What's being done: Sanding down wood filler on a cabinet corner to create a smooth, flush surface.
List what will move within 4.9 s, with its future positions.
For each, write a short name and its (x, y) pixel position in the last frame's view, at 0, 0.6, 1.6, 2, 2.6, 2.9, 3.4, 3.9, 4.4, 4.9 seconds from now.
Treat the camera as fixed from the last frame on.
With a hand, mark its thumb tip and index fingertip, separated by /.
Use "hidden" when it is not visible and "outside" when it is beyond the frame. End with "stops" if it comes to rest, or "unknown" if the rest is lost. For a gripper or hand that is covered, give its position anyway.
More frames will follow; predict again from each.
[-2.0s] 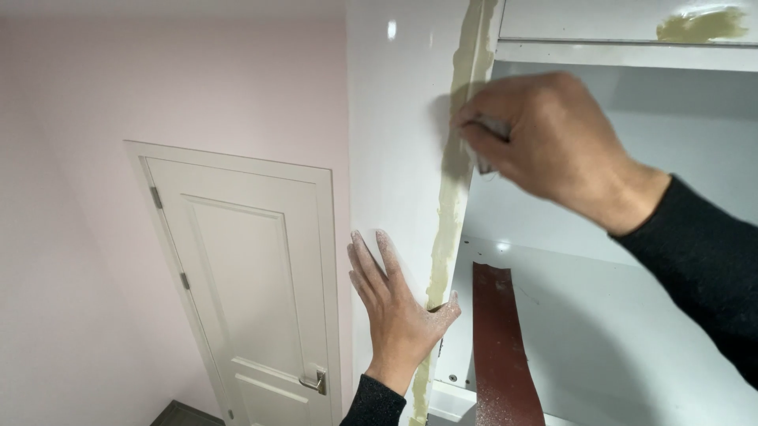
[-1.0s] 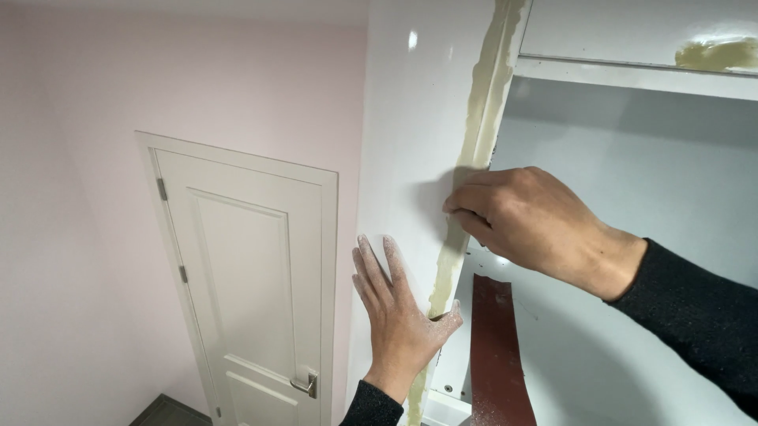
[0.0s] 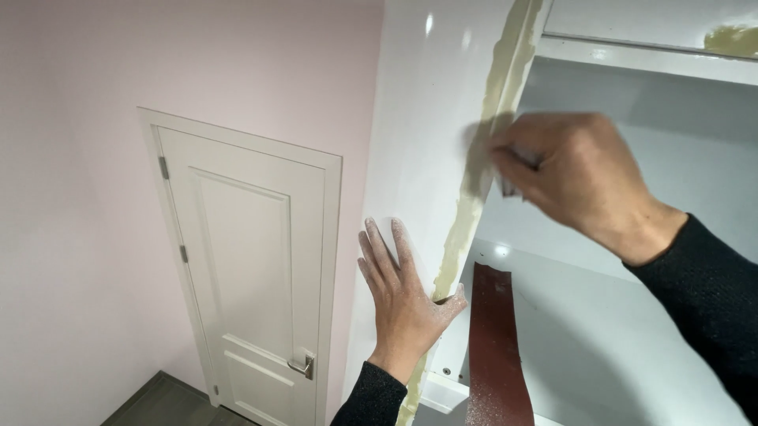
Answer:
small folded dusty white sandpaper: (510, 169) (492, 205) (503, 177) (515, 154) (482, 210) (509, 174) (506, 185) (476, 222) (474, 215) (495, 191)
left hand: (462, 288)/(393, 224) (459, 287)/(395, 224) (457, 288)/(400, 231) (458, 288)/(405, 236) (456, 292)/(432, 240) (451, 294)/(430, 240) (466, 311)/(421, 242) (450, 310)/(387, 252) (448, 309)/(387, 251) (443, 310)/(385, 254)
right hand: (487, 152)/(496, 172) (466, 202)/(464, 215) (489, 157)/(489, 177) (499, 133)/(502, 159) (464, 202)/(459, 205) (499, 149)/(507, 175) (491, 164)/(499, 187) (461, 206)/(453, 209) (475, 217)/(470, 234) (482, 163)/(499, 195)

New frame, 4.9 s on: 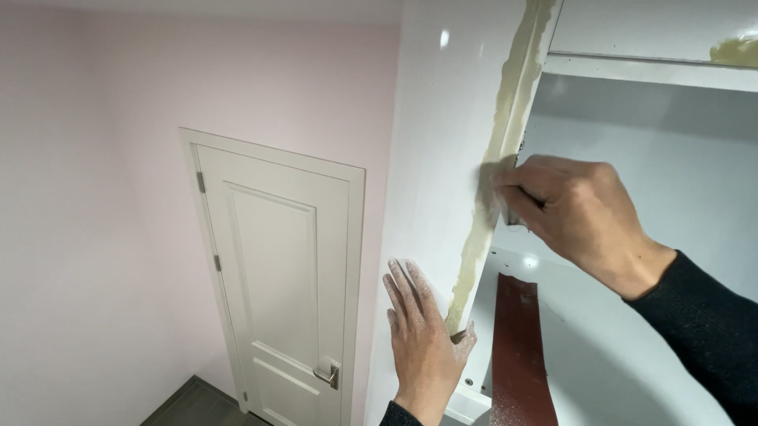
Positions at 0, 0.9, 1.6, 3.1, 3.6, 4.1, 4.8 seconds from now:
small folded dusty white sandpaper: (514, 206) (511, 213) (509, 206) (602, 385) (599, 383) (587, 363) (557, 361)
left hand: (467, 324)/(408, 267) (468, 323)/(410, 267) (469, 324)/(413, 269) (536, 269)/(498, 196) (536, 202)/(512, 135) (524, 179)/(520, 108) (564, 385)/(550, 345)
right hand: (500, 179)/(517, 210) (500, 190)/(505, 206) (499, 185)/(490, 188) (607, 362)/(608, 356) (604, 371)/(604, 360) (591, 351)/(593, 340) (565, 366)/(561, 366)

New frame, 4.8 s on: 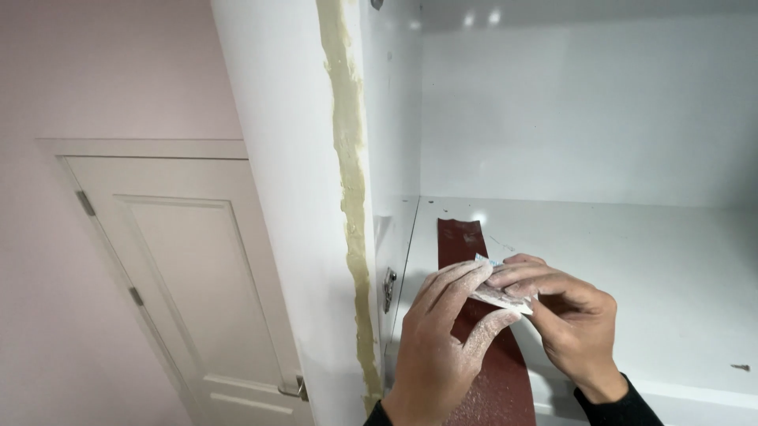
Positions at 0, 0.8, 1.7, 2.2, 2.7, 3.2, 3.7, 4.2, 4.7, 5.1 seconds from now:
small folded dusty white sandpaper: (502, 289) (453, 336) (440, 241) (396, 240) (337, 90) (340, 29) (348, 145) (340, 59) (338, 78) (340, 122)
left hand: (515, 312)/(488, 267) (447, 347)/(439, 342) (453, 240)/(443, 230) (425, 215)/(421, 218) (360, 82)/(353, 62) (365, 21)/(363, 17) (364, 115)/(362, 131) (362, 48)/(356, 65) (363, 68)/(350, 85) (364, 108)/(354, 127)
right hand: (515, 297)/(510, 297) (470, 350)/(472, 319) (453, 243)/(442, 231) (492, 283)/(469, 265) (454, 279)/(440, 274) (450, 287)/(445, 288) (447, 291)/(447, 296) (443, 295)/(444, 300) (441, 295)/(445, 304) (440, 299)/(444, 307)

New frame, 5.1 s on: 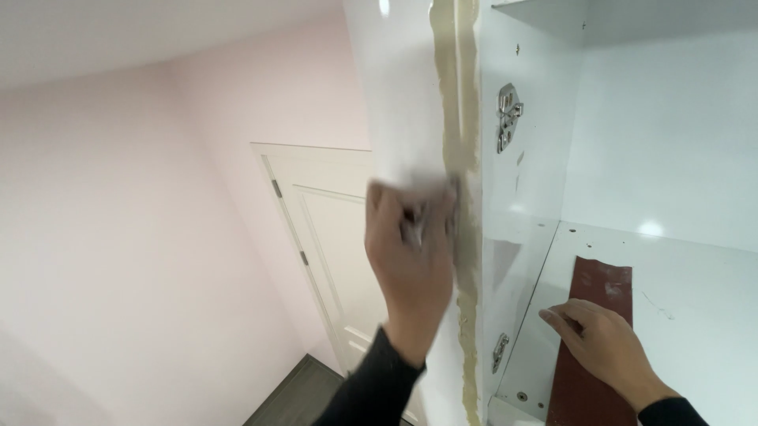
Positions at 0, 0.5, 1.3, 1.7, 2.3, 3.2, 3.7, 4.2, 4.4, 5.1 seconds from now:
small folded dusty white sandpaper: (426, 219) (440, 274) (439, 271) (434, 264) (417, 190) (435, 257) (430, 281) (425, 234) (414, 125) (433, 235)
left hand: (451, 200)/(438, 226) (464, 241)/(444, 273) (460, 240)/(447, 260) (453, 228)/(433, 260) (445, 176)/(428, 206) (458, 235)/(450, 253) (458, 252)/(446, 268) (453, 202)/(437, 216) (435, 123)/(430, 138) (456, 209)/(449, 215)

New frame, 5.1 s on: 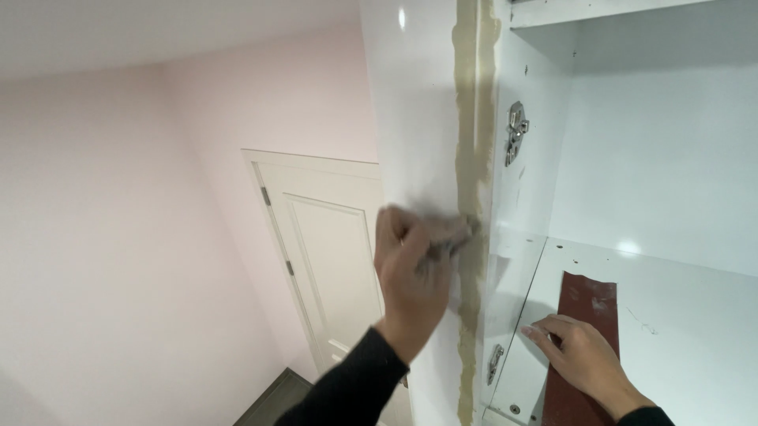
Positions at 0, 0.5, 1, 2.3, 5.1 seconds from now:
small folded dusty white sandpaper: (443, 246) (444, 202) (436, 157) outside hidden
left hand: (465, 221)/(460, 227) (470, 183)/(462, 181) (464, 133)/(453, 152) outside/(405, 419) unknown
right hand: (526, 334)/(528, 336) (525, 333)/(528, 336) (525, 334)/(526, 338) (449, 286)/(422, 211) (418, 189)/(435, 33)

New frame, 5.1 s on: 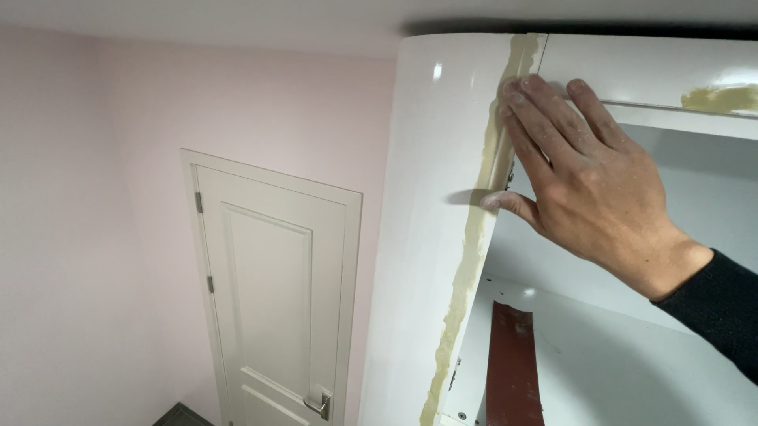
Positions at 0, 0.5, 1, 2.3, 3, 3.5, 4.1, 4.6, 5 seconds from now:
long dark red sandpaper strip: (513, 373) (513, 373) (513, 373) (513, 373) (513, 373) (513, 373) (513, 373) (520, 418) outside
right hand: (476, 209)/(508, 105) (472, 284)/(489, 192) outside/(430, 386) outside/(449, 400) outside/(462, 425) outside/(488, 412) outside outside outside

